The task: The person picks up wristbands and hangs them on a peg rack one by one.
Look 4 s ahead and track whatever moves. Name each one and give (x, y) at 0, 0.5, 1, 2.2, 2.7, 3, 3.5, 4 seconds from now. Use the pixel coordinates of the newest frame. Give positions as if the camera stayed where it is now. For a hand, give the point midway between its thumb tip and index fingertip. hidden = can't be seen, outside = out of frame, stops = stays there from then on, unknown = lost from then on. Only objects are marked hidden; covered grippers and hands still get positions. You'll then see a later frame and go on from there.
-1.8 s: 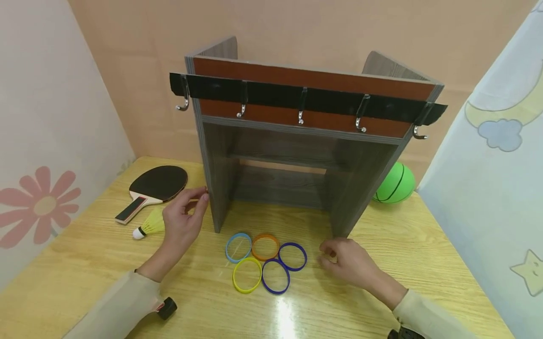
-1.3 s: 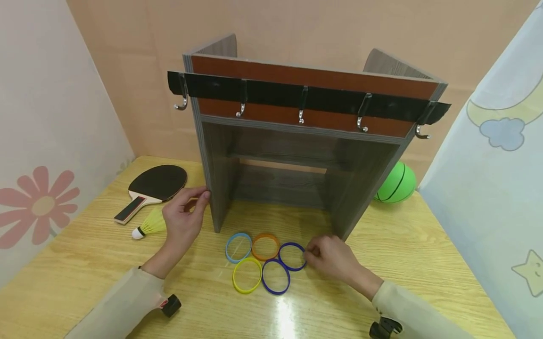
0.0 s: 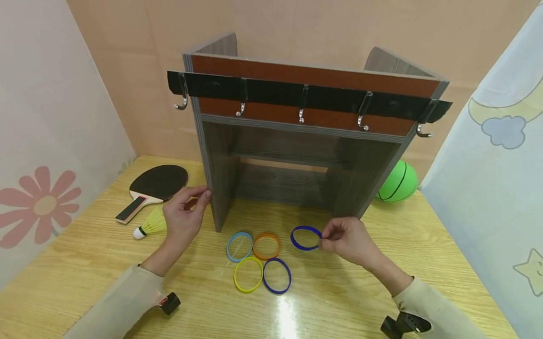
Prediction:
dark blue wristband: (306, 238) (293, 205) (267, 176) (196, 118) (195, 125) (180, 125) stops
right hand: (326, 247) (318, 215) (290, 189) (221, 140) (219, 146) (224, 148) (255, 167) (287, 223)

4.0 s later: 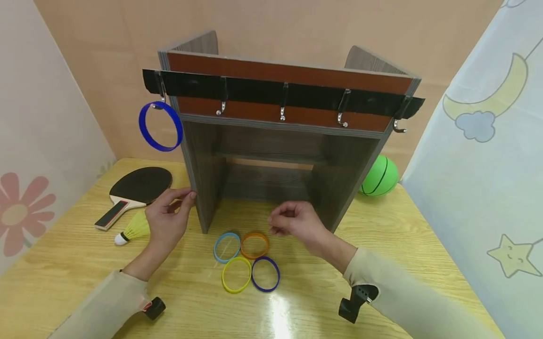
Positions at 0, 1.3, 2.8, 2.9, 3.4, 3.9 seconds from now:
dark blue wristband: (266, 274) (266, 274) (276, 278) (278, 279) (283, 257) (282, 225)
right hand: (273, 222) (279, 272) (295, 279) (298, 279) (306, 259) (307, 235)

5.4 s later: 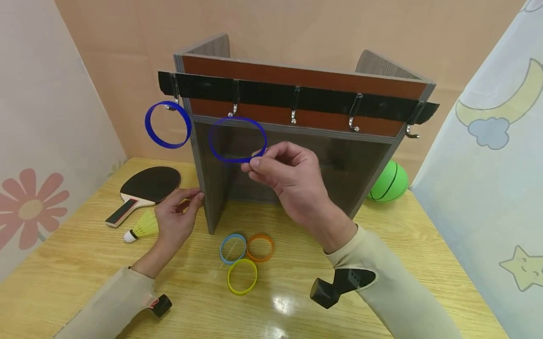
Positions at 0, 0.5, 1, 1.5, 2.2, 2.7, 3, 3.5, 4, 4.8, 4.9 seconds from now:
dark blue wristband: (238, 139) (246, 130) (245, 135) (238, 134) stops
right hand: (261, 162) (264, 153) (264, 157) (280, 187) (288, 243) (284, 263) (280, 256) (276, 250) (274, 249) (281, 250) (284, 252)

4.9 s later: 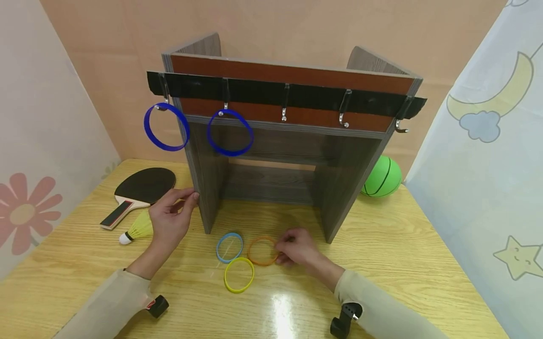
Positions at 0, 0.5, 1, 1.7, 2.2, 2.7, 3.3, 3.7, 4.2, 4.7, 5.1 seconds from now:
orange wristband: (263, 251) (273, 255) (274, 242) (275, 205) (277, 172) (286, 138) (288, 137) (285, 138) stops
right hand: (280, 250) (293, 256) (297, 249) (302, 219) (306, 190) (311, 162) (308, 159) (303, 160) (287, 182) (263, 227) (256, 261)

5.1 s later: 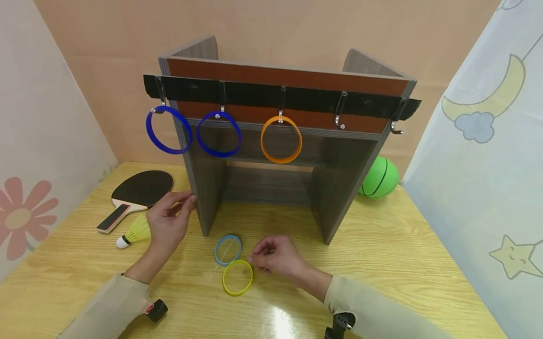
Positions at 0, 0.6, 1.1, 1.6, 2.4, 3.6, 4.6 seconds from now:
yellow wristband: (238, 277) (237, 277) (240, 277) (250, 279) (266, 254) (333, 149) (335, 143)
right hand: (254, 262) (251, 271) (255, 272) (267, 275) (290, 252) (357, 170) (352, 164)

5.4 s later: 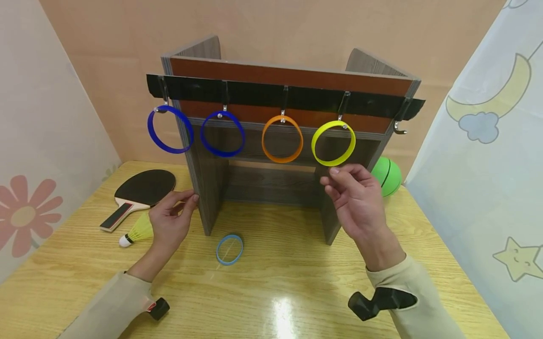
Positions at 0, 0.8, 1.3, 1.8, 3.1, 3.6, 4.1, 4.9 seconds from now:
light blue wristband: (229, 250) (229, 250) (229, 250) (229, 250) (231, 251) (242, 265) (269, 260) (337, 211)
right hand: (341, 172) (277, 240) (262, 260) (249, 258) (246, 253) (257, 262) (288, 260) (366, 218)

